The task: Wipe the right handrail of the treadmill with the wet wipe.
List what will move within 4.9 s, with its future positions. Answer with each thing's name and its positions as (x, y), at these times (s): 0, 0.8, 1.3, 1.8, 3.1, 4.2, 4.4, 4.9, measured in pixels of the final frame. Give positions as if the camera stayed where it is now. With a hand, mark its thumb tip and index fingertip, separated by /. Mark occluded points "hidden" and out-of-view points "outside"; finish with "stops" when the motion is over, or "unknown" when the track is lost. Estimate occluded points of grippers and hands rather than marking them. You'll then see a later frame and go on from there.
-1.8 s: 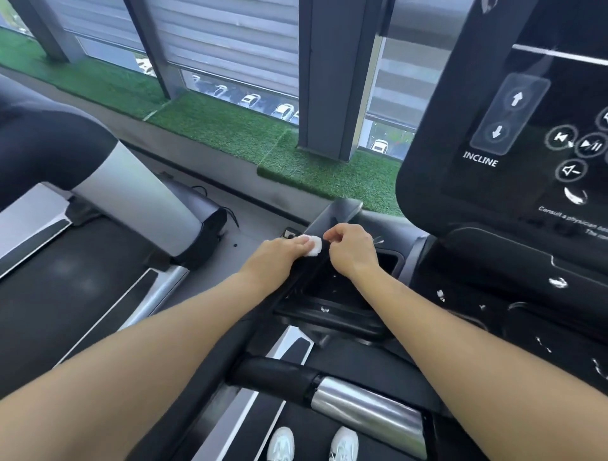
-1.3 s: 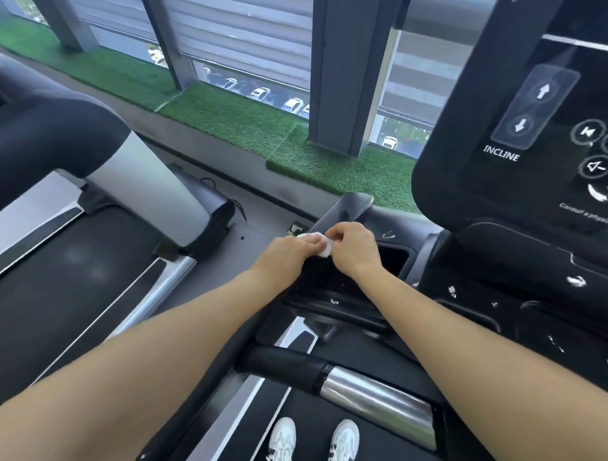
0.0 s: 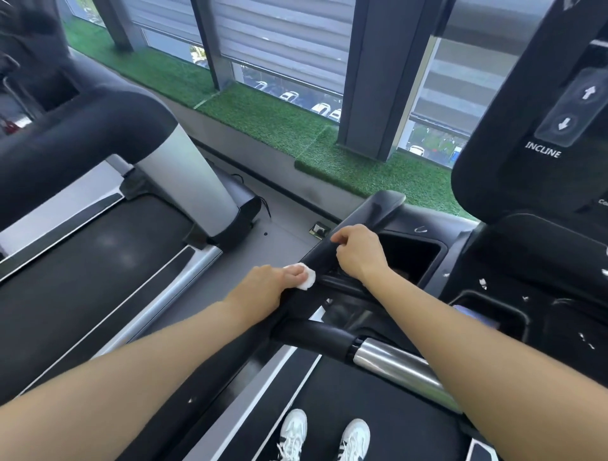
white wet wipe: (305, 278) (317, 261) (311, 267) (309, 278) (278, 303) (262, 293) (263, 285) (227, 340)
left hand: (272, 283)/(314, 274) (302, 270)/(326, 259) (285, 273)/(320, 263) (298, 282)/(315, 269) (244, 317)/(276, 308) (259, 304)/(270, 290) (226, 311)/(235, 300) (188, 367)/(196, 366)
right hand: (347, 246)/(332, 237) (340, 258)/(327, 254) (335, 262)/(323, 258) (335, 265)/(321, 260) (322, 268)/(308, 263) (260, 287)/(263, 284) (277, 280)/(272, 279) (248, 321)/(232, 319)

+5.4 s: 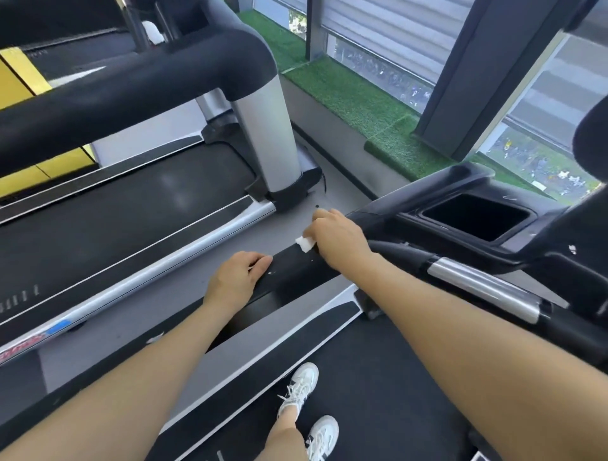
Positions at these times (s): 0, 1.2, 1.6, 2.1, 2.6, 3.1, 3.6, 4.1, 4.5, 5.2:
white wet wipe: (305, 242) (340, 223) (281, 259) (265, 269) (267, 267) (260, 276) (267, 273) (267, 264) (293, 242) (253, 261)
left hand: (267, 253)/(268, 260) (267, 251)/(268, 261) (258, 258)/(257, 259) (249, 255)/(254, 263) (248, 256)/(252, 264) (247, 256)/(249, 269) (246, 256)/(248, 268) (247, 256)/(249, 270) (246, 255)/(249, 267) (228, 267)/(236, 259)
right hand: (326, 232)/(314, 234) (363, 217)/(353, 212) (300, 252)/(290, 244) (283, 263)/(275, 254) (282, 261)/(276, 254) (277, 266)/(260, 261) (287, 262)/(270, 262) (281, 256)/(268, 254) (311, 234)/(302, 234) (276, 257)/(259, 251)

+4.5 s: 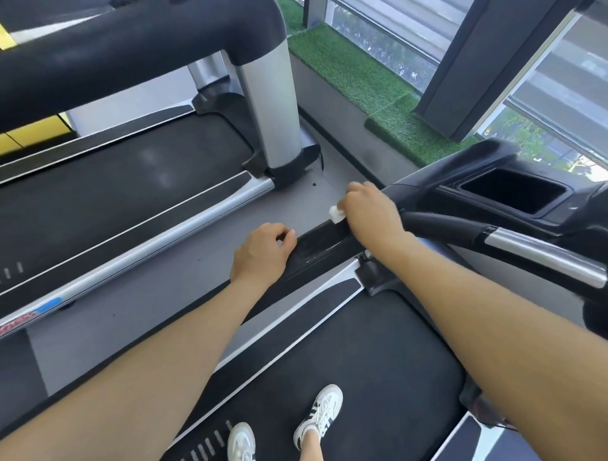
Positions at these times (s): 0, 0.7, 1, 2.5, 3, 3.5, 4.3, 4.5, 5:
white wet wipe: (336, 214) (299, 232) (364, 209) (331, 216) (241, 278) (280, 259) (223, 297) (260, 272) (247, 278)
left hand: (288, 226)/(288, 239) (272, 238)/(277, 230) (277, 237)/(282, 229) (264, 234)/(268, 226) (210, 273)/(220, 262) (207, 280)/(216, 273) (159, 311)/(168, 304) (156, 315)/(166, 313) (159, 317)/(168, 316)
right hand: (357, 205)/(345, 205) (324, 228)/(304, 222) (383, 214)/(366, 203) (345, 211)/(335, 211) (261, 278)/(242, 265) (301, 262)/(279, 248) (245, 292)/(226, 280) (282, 276)/(267, 258) (269, 282)/(257, 264)

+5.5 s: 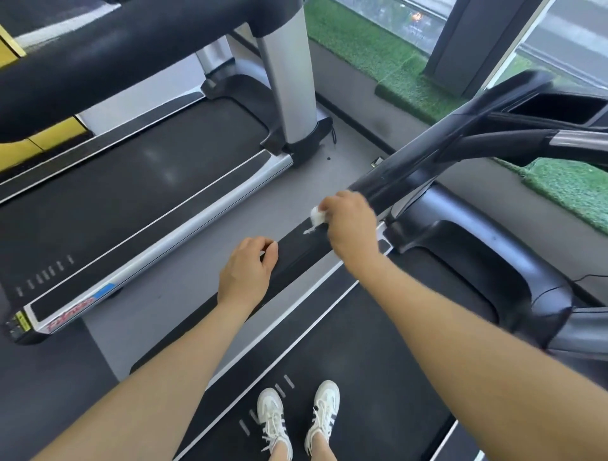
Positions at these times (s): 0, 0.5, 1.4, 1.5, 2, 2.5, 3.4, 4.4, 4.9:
white wet wipe: (317, 217) (300, 231) (281, 246) (280, 247) (291, 237) (304, 229) (330, 235) (366, 175) (377, 171)
left hand: (271, 241)/(272, 245) (271, 241)/(270, 250) (270, 244)/(268, 253) (270, 245)/(269, 254) (271, 243)/(271, 250) (272, 242)/(270, 249) (318, 233)/(322, 220) (361, 173)/(358, 173) (324, 177)/(328, 181)
right hand: (340, 214)/(326, 204) (323, 223)/(307, 213) (300, 237)/(282, 226) (295, 236)/(278, 230) (312, 226)/(296, 221) (323, 222)/(309, 217) (326, 238)/(331, 234) (382, 192)/(371, 175) (396, 181)/(385, 174)

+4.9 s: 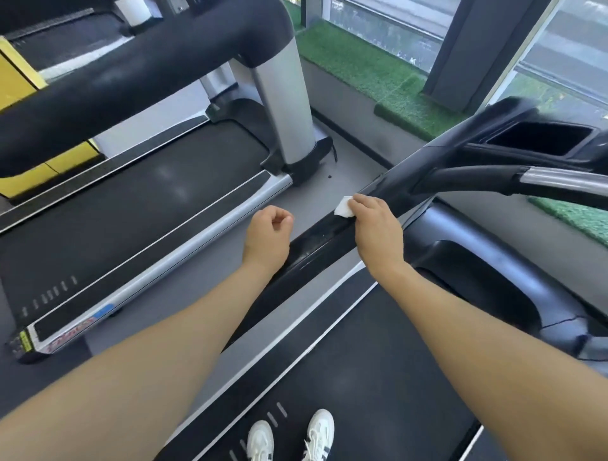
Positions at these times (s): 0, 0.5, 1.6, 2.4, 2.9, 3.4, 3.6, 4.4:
white wet wipe: (345, 206) (286, 249) (180, 339) (202, 324) (198, 329) (225, 302) (184, 330) (192, 318)
left hand: (287, 215)/(292, 219) (247, 271)/(252, 260) (163, 357)/(173, 336) (173, 349)/(180, 332) (173, 348)/(181, 332) (174, 348)/(182, 330) (175, 348)/(181, 329) (166, 359)/(170, 339)
right hand: (364, 217)/(354, 209) (304, 262)/(292, 257) (204, 348)/(187, 323) (222, 330)/(214, 321) (227, 338)/(209, 331) (243, 305)/(238, 303) (201, 333)/(194, 319) (204, 311)/(199, 304)

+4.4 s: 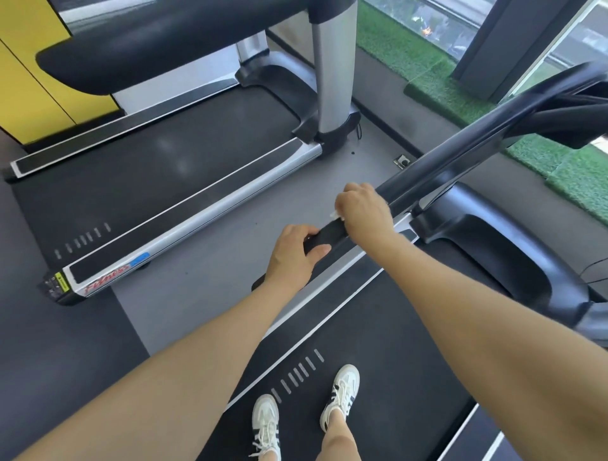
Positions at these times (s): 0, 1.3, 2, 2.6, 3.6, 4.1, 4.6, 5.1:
white wet wipe: (337, 215) (339, 227) (327, 234) (321, 236) (294, 254) (277, 266) (259, 277) (256, 290)
left hand: (325, 243)/(319, 231) (313, 253)/(305, 241) (312, 257)/(305, 243) (289, 281)/(281, 266) (289, 280)/(280, 266) (289, 279)/(279, 262) (265, 303)/(259, 279) (264, 301)/(261, 282)
right hand: (354, 207)/(343, 204) (354, 234)/(346, 228) (341, 235)/(333, 225) (348, 248)/(332, 242) (311, 263)/(304, 264) (292, 271)/(287, 270) (265, 278)/(262, 273) (273, 312)/(265, 308)

